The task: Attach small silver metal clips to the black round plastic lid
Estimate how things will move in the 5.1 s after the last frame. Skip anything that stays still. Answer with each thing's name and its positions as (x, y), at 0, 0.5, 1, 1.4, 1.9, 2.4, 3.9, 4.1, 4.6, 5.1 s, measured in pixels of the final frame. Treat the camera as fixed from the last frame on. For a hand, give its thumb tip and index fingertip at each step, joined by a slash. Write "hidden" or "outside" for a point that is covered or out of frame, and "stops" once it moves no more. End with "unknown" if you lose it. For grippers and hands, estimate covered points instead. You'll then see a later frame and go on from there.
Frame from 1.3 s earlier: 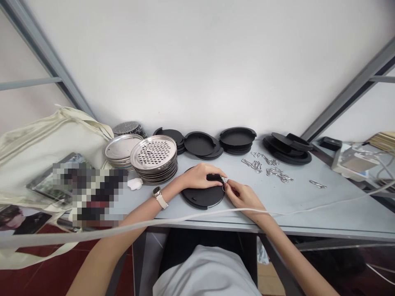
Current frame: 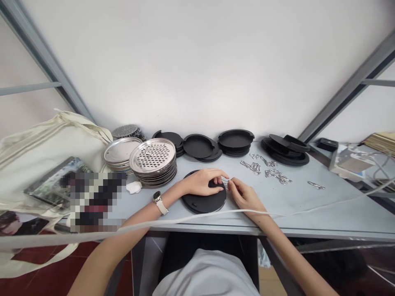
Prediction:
right hand: (229, 183)/(231, 191) (227, 188)/(232, 197) (225, 188)/(233, 197) (227, 191)/(230, 196) (227, 190)/(231, 197) (230, 188)/(236, 197) (226, 187)/(226, 196) stops

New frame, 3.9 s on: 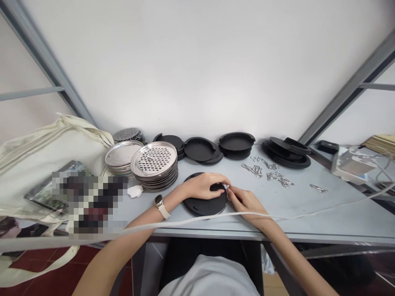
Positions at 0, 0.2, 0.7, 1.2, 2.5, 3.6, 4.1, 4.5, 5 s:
right hand: (228, 191)/(228, 200) (228, 191)/(229, 200) (228, 191)/(232, 202) (228, 191)/(232, 202) (231, 191)/(239, 201) (228, 191)/(231, 200) (228, 191)/(232, 201) (231, 191)/(240, 202) (227, 189)/(230, 198)

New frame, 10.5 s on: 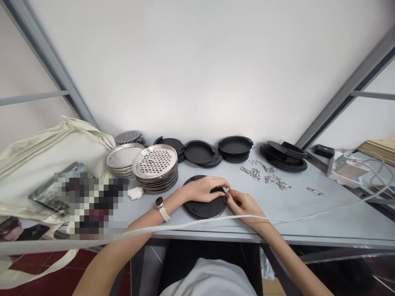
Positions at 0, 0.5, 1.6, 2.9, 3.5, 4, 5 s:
left hand: (225, 194)/(232, 190) (225, 195)/(232, 191) (223, 192)/(232, 189) (223, 192)/(231, 190) (221, 193)/(216, 190) (221, 196)/(220, 191) (223, 195)/(231, 190)

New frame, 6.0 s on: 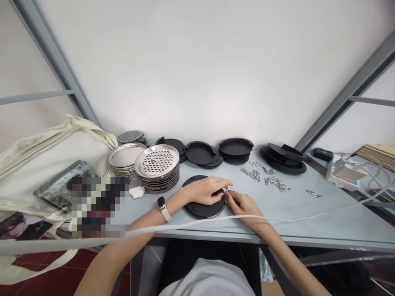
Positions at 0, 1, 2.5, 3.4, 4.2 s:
left hand: (222, 195)/(235, 188) (223, 195)/(235, 182) (224, 195)/(235, 179) (223, 195)/(235, 179) (223, 193)/(234, 183)
right hand: (226, 194)/(230, 206) (226, 195)/(231, 205) (228, 192)/(235, 204) (231, 189)/(237, 201) (227, 193)/(233, 203)

